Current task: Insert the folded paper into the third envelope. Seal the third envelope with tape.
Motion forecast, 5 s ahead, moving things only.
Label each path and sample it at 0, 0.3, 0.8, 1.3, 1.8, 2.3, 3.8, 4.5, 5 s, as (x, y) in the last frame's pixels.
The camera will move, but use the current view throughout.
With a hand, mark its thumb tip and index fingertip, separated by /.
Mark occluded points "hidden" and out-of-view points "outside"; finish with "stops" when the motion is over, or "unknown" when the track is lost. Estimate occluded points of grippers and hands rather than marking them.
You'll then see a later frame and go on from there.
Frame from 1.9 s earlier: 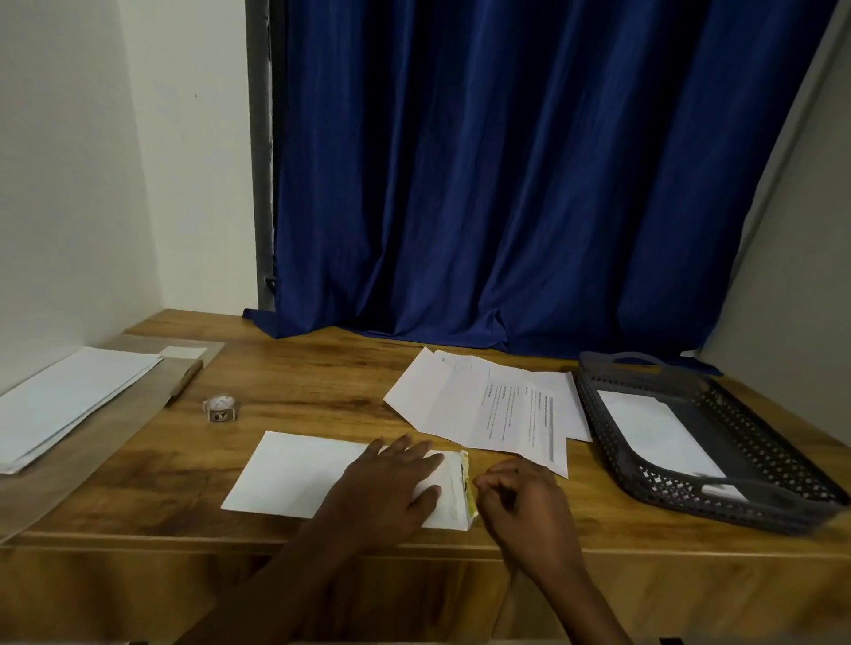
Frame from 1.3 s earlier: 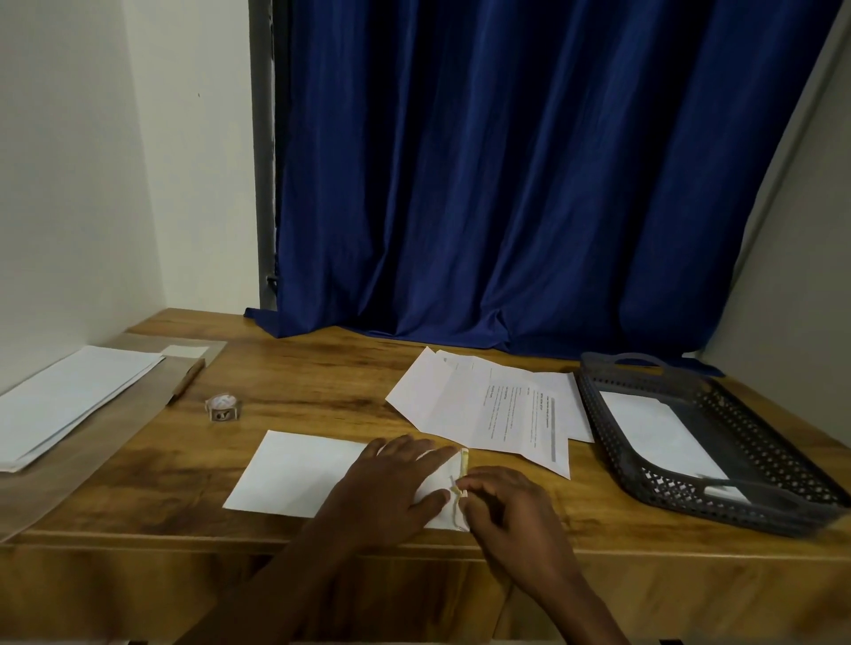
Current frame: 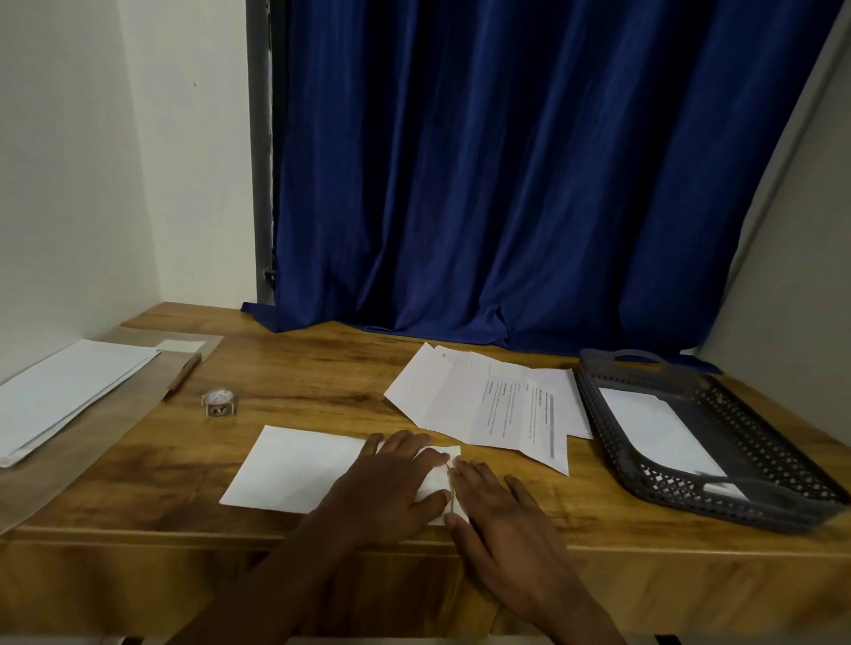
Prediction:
white envelope: (346, 475) (347, 475) (357, 484) (347, 529) (368, 462) (373, 479) (368, 476) (359, 477) (359, 477)
small patterned tape roll: (219, 403) (219, 403) (219, 403) (219, 403) (219, 403) (219, 403) (219, 402) (399, 445) (398, 447)
left hand: (448, 493)/(448, 450) (446, 492)/(447, 452) (415, 507)/(414, 459) (237, 559)/(272, 512) (303, 431)/(273, 381) (310, 456)/(316, 437) (236, 415)/(226, 375) (409, 457)/(399, 418) (415, 454)/(398, 423)
right hand: (453, 509)/(446, 461) (443, 523)/(443, 464) (434, 550)/(447, 469) (466, 549)/(447, 518) (471, 450)/(474, 433) (457, 462)/(456, 449) (371, 479)/(373, 454) (410, 451)/(409, 437) (417, 448)/(406, 437)

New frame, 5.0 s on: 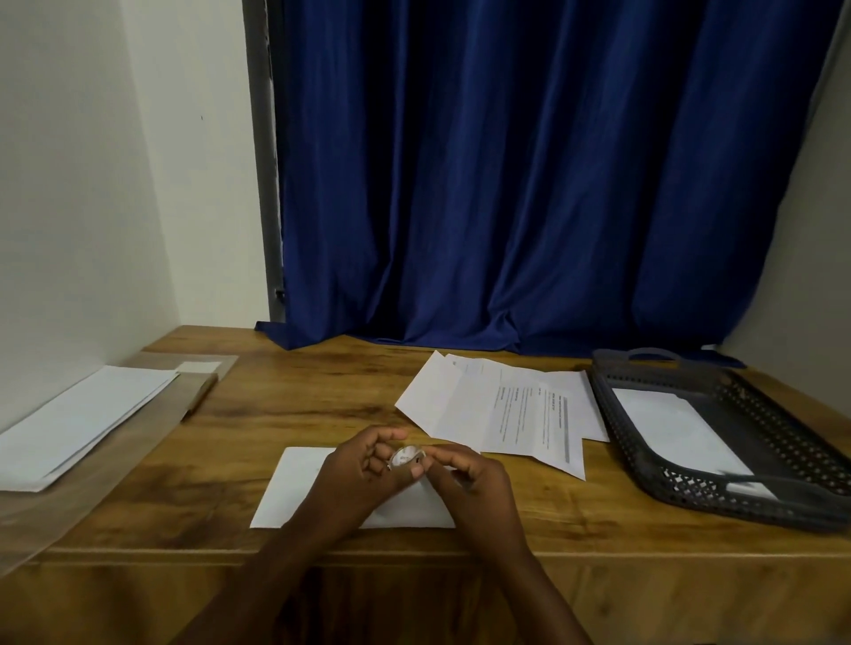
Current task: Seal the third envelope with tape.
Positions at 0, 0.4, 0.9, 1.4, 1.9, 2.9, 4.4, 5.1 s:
small patterned tape roll: (407, 457) (415, 454) (417, 456) (415, 460) (388, 431) (252, 433) stops
stamp-like piece of tape: hidden hidden hidden (436, 451) (446, 445) (463, 433) (443, 462) (445, 468)
left hand: (425, 465)/(408, 433) (417, 484)/(411, 432) (414, 474)/(413, 443) (419, 478)/(416, 444) (396, 451)/(385, 421) (426, 482)/(420, 441) (446, 500)/(449, 460) (447, 502)/(445, 465)
right hand: (427, 458)/(416, 447) (436, 454)/(429, 447) (442, 452)/(433, 448) (446, 452)/(436, 452) (453, 446)/(445, 448) (470, 430)/(463, 427) (432, 462)/(444, 462) (445, 446)/(447, 448)

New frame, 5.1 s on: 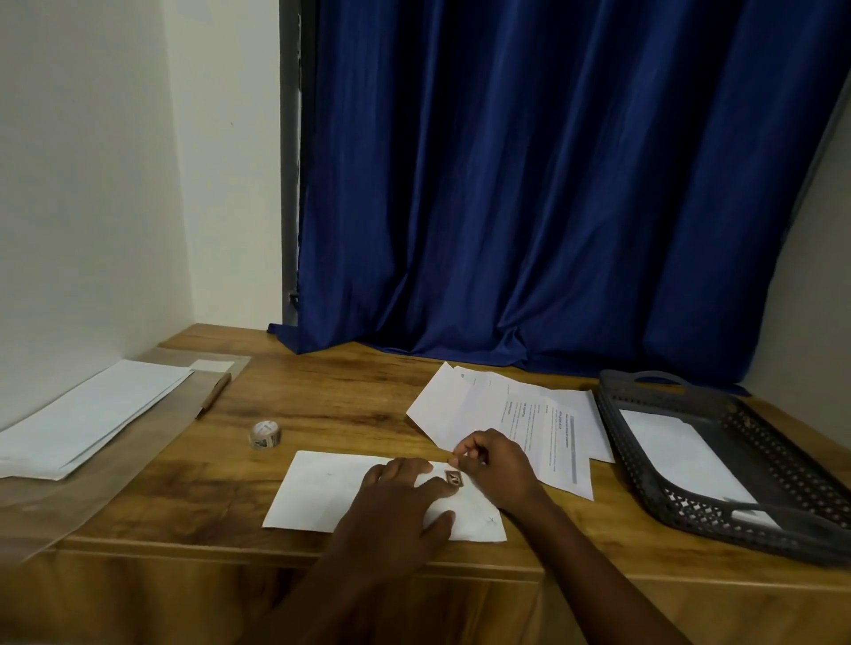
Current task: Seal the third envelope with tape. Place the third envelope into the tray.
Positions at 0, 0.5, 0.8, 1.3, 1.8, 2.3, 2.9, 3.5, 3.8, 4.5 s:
white envelope: (386, 495) (385, 495) (384, 496) (383, 496) (388, 500) (405, 491) (697, 338) (681, 449) stops
stamp-like piece of tape: (453, 479) (452, 477) (452, 477) (452, 477) (455, 484) (478, 479) (735, 407) (726, 491) stops
left hand: (456, 512)/(453, 476) (458, 511)/(445, 475) (460, 510)/(443, 456) (455, 503)/(431, 440) (456, 501)/(429, 432) (454, 502)/(421, 437) (547, 523)/(538, 476) (543, 524)/(532, 479) (541, 520)/(530, 478) (527, 506)/(517, 457)
right hand: (453, 457)/(455, 459) (472, 434)/(465, 442) (487, 451)/(495, 462) (451, 447)/(474, 461) (425, 457)/(451, 460) (446, 465)/(446, 465) (726, 379)/(729, 386) (700, 475)/(733, 474) (694, 411)/(701, 414) (531, 463)/(520, 445)

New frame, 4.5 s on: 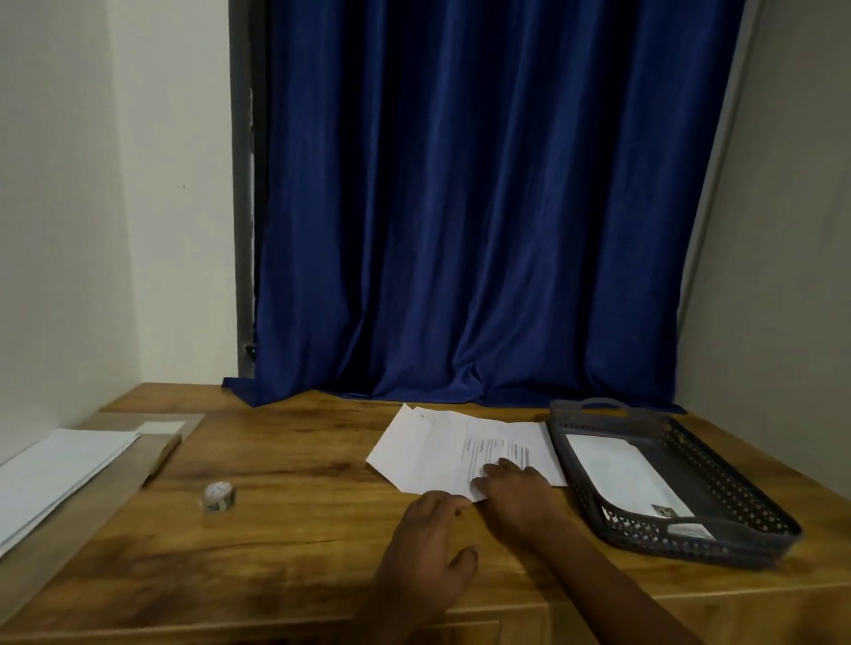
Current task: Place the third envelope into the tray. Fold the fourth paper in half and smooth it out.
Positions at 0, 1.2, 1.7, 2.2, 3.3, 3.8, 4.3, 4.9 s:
creased printed sheet of paper: (457, 455) (421, 533) (408, 533) (388, 541) (388, 532) (331, 544) (392, 534) (377, 535)
left hand: (484, 544)/(473, 495) (381, 553)/(373, 494) (391, 555)/(372, 496) (382, 566)/(350, 511) (385, 568)/(367, 506) (277, 477)/(297, 469) (371, 570)/(368, 519) (352, 578)/(365, 552)
right hand: (489, 499)/(479, 482) (369, 526)/(381, 498) (457, 505)/(476, 493) (498, 569)/(507, 539) (402, 549)/(436, 504) (338, 643)/(352, 541) (355, 629)/(385, 549) (418, 592)/(413, 526)

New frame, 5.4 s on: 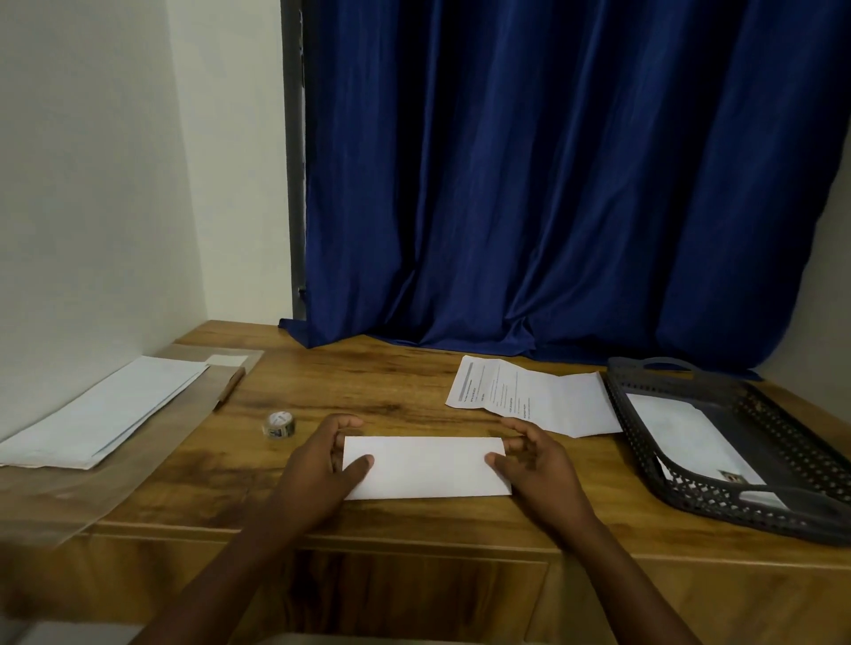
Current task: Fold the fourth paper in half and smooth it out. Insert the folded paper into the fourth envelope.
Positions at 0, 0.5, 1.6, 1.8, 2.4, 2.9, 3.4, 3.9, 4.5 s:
creased printed sheet of paper: (425, 467) (427, 479) (420, 481) (417, 489) (404, 491) (395, 453) (403, 458) stops
white envelope: (109, 407) (109, 407) (109, 407) (109, 407) (109, 407) (109, 407) (109, 407) (122, 401) (112, 245)
left hand: (369, 456)/(364, 424) (382, 475)/(392, 455) (406, 562)/(384, 453) (404, 562)/(385, 460) (351, 504)/(339, 442) (310, 505)/(312, 470) (161, 402)/(156, 387) (128, 426)/(108, 413) (35, 286)/(62, 313)
right hand: (487, 456)/(500, 420) (479, 472)/(473, 460) (438, 502)/(455, 453) (436, 519)/(451, 463) (430, 488)/(428, 489) (392, 436)/(401, 419) (395, 440)/(423, 403) (396, 438)/(424, 401) (398, 442)/(391, 416)

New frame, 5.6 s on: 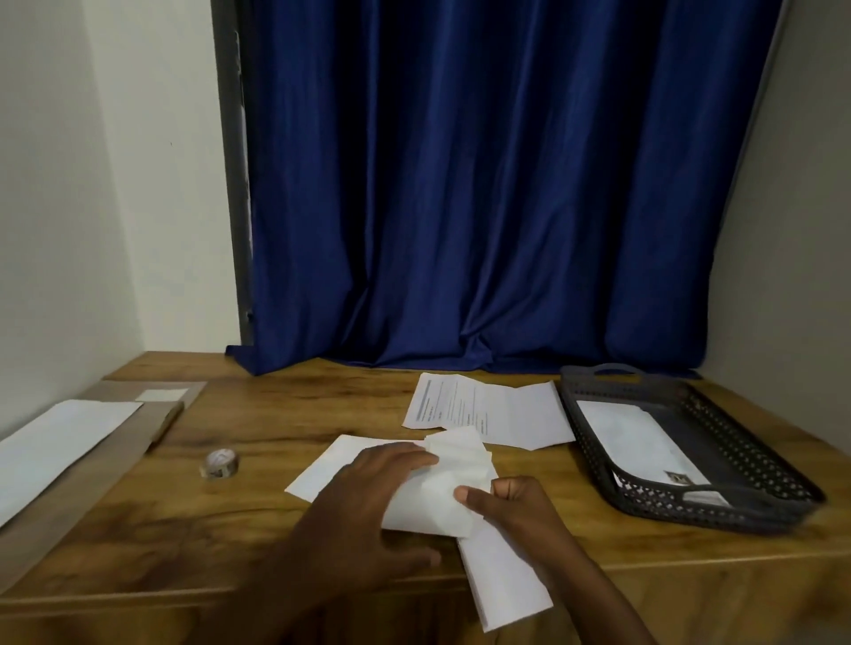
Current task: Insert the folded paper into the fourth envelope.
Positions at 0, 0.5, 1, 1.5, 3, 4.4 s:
creased printed sheet of paper: (489, 532) (489, 532) (489, 532) (489, 532) (566, 541) (477, 479)
white envelope: (388, 479) (403, 483) (395, 481) (387, 487) (357, 479) (345, 475)
left hand: (446, 566)/(442, 462) (460, 548)/(458, 442) (459, 552)/(454, 441) (460, 562)/(451, 437) (455, 531)/(435, 431) (442, 526)/(428, 434)
right hand: (456, 490)/(469, 514) (463, 495)/(500, 532) (483, 502)/(471, 522) (444, 493)/(454, 518) (548, 512)/(534, 497) (484, 466)/(517, 409)

